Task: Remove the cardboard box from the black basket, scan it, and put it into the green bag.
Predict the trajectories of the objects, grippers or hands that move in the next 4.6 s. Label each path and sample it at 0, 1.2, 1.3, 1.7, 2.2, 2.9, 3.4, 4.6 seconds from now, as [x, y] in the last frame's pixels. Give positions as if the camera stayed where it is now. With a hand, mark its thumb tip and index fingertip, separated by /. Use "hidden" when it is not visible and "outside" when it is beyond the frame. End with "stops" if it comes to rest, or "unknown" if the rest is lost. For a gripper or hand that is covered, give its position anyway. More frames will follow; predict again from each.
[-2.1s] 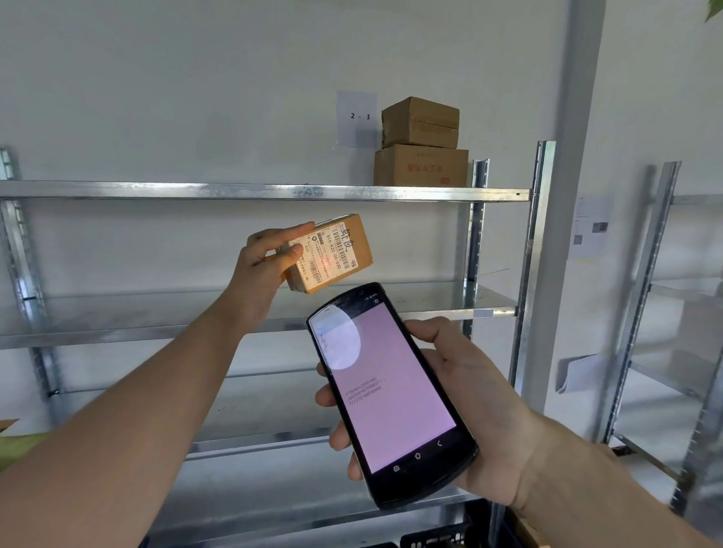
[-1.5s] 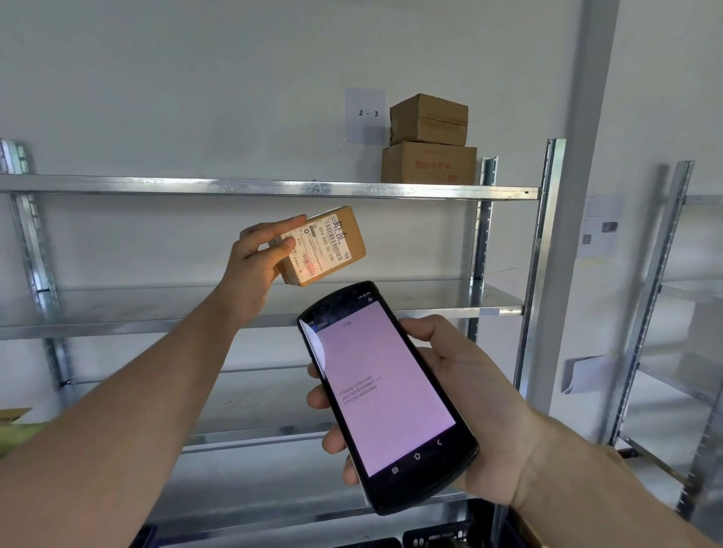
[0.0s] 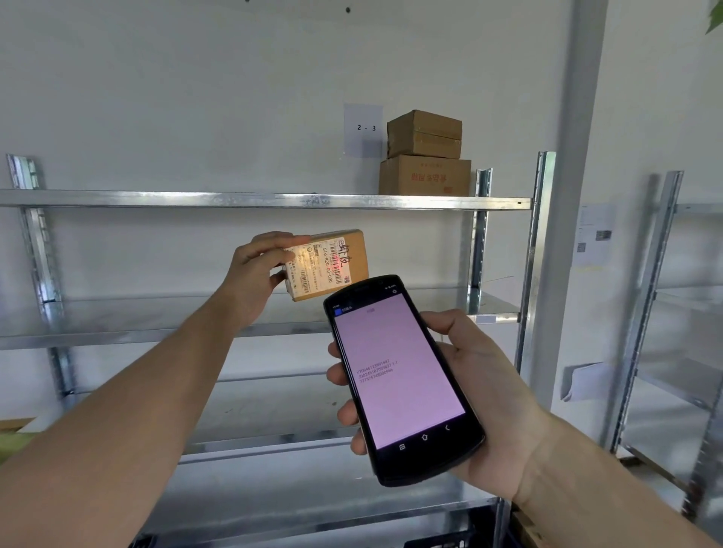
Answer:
black handheld scanner phone: [403, 380] [416, 368] [416, 368] [409, 336] [230, 353] [63, 431] [121, 452] [422, 537]
small cardboard box with handwritten characters on label: [327, 264] [335, 255] [335, 253] [335, 248] [194, 316] [41, 461] [57, 512] [57, 512]
left hand: [292, 257]/[307, 242] [306, 248]/[320, 230] [306, 245]/[320, 228] [303, 241]/[313, 223] [138, 317]/[151, 299] outside [36, 441]/[52, 436] [361, 474]/[366, 480]
right hand: [404, 315]/[329, 347] [419, 295]/[390, 339] [419, 298]/[401, 341] [423, 288]/[358, 300] [251, 329]/[208, 328] [82, 410]/[58, 411] [137, 434]/[119, 436] [438, 522]/[414, 517]

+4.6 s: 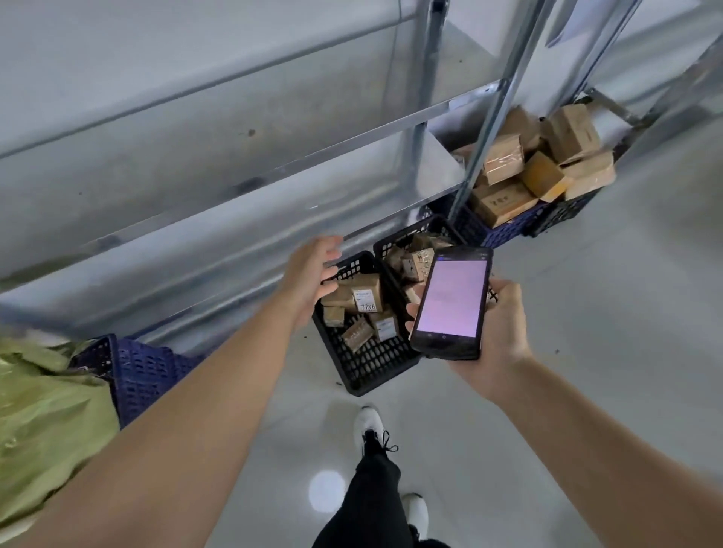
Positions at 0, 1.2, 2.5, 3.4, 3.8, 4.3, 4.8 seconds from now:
black handheld scanner phone: [453, 302] [398, 304] [417, 284] [434, 278] [659, 246] hidden hidden
cardboard box marked 7786: [365, 294] [372, 284] [375, 282] [352, 220] [446, 59] hidden hidden
left hand: [337, 240]/[345, 241] [365, 282]/[368, 269] [375, 271]/[364, 265] [361, 273]/[305, 202] [401, 210]/[297, 23] unknown
right hand: [478, 283]/[433, 278] [407, 295]/[389, 301] [425, 272]/[407, 282] [467, 248]/[411, 261] outside/[614, 189] unknown

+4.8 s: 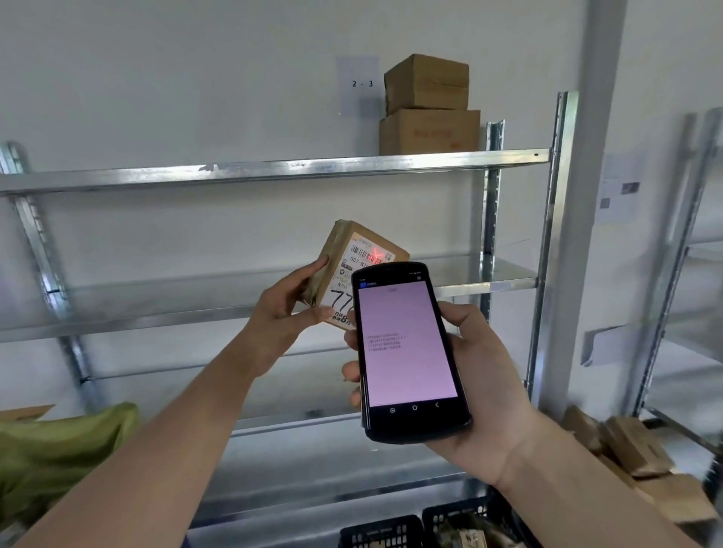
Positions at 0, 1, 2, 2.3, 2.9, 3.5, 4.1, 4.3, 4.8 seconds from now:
black handheld scanner phone: [409, 351] [436, 340] [34, 420] [50, 416] [59, 427] [70, 520] outside outside outside
cardboard box marked 7786: [352, 271] [341, 271] [69, 435] [48, 490] outside outside outside outside hidden
left hand: [333, 313]/[325, 262] [321, 309]/[312, 261] outside outside outside [61, 468]/[81, 459] [232, 523]/[247, 514] [282, 517]/[293, 510] [373, 514]/[378, 513]
right hand: [425, 301]/[356, 313] [465, 296]/[393, 293] [64, 396]/[20, 400] [61, 393]/[47, 400] [72, 408]/[61, 408] [95, 507]/[79, 491] outside outside [428, 542]/outside

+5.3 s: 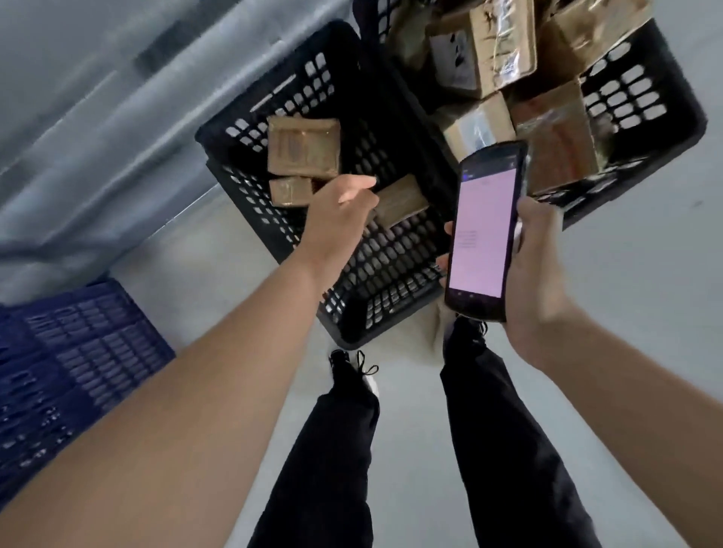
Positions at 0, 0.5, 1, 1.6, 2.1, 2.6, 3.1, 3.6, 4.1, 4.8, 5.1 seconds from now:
black handheld scanner phone: [486, 232] [449, 222] [456, 235] [503, 246] hidden hidden hidden hidden hidden hidden hidden
cardboard box with blue-and-white label: [400, 201] [405, 198] [393, 198] [337, 194] hidden hidden hidden hidden hidden hidden hidden
left hand: [373, 197]/[377, 182] [402, 229]/[400, 185] [384, 197]/[380, 173] [232, 129]/[221, 114] unknown
right hand: [513, 203]/[455, 221] [463, 205]/[430, 223] [473, 215]/[433, 231] [583, 188]/[456, 236] unknown

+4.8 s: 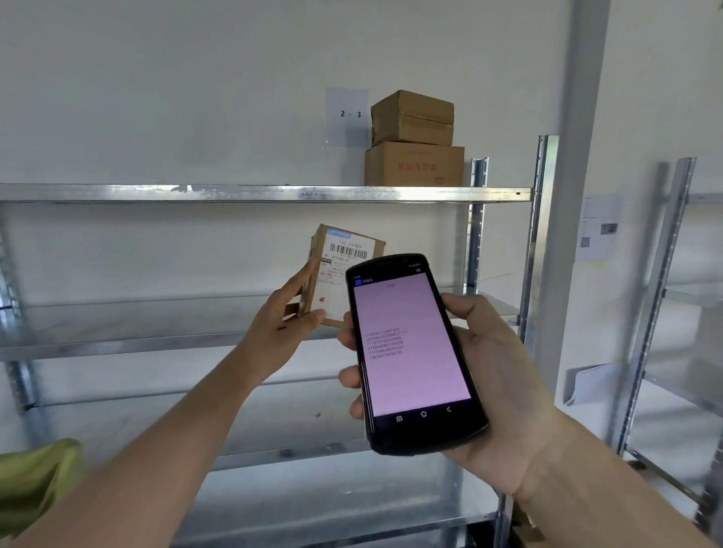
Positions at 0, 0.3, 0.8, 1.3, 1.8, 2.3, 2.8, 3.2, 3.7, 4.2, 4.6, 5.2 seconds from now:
black handheld scanner phone: [415, 354] [415, 339] [221, 387] outside outside outside outside outside outside outside outside outside
cardboard box with blue-and-white label: [339, 275] [324, 288] [183, 347] outside outside outside outside outside hidden hidden hidden hidden
left hand: [319, 311]/[315, 259] [304, 325]/[288, 269] [113, 409]/[94, 345] outside outside outside outside outside outside outside outside outside
right hand: [427, 296]/[352, 308] [446, 301]/[384, 296] [259, 349]/[197, 346] outside outside outside outside outside outside outside outside outside

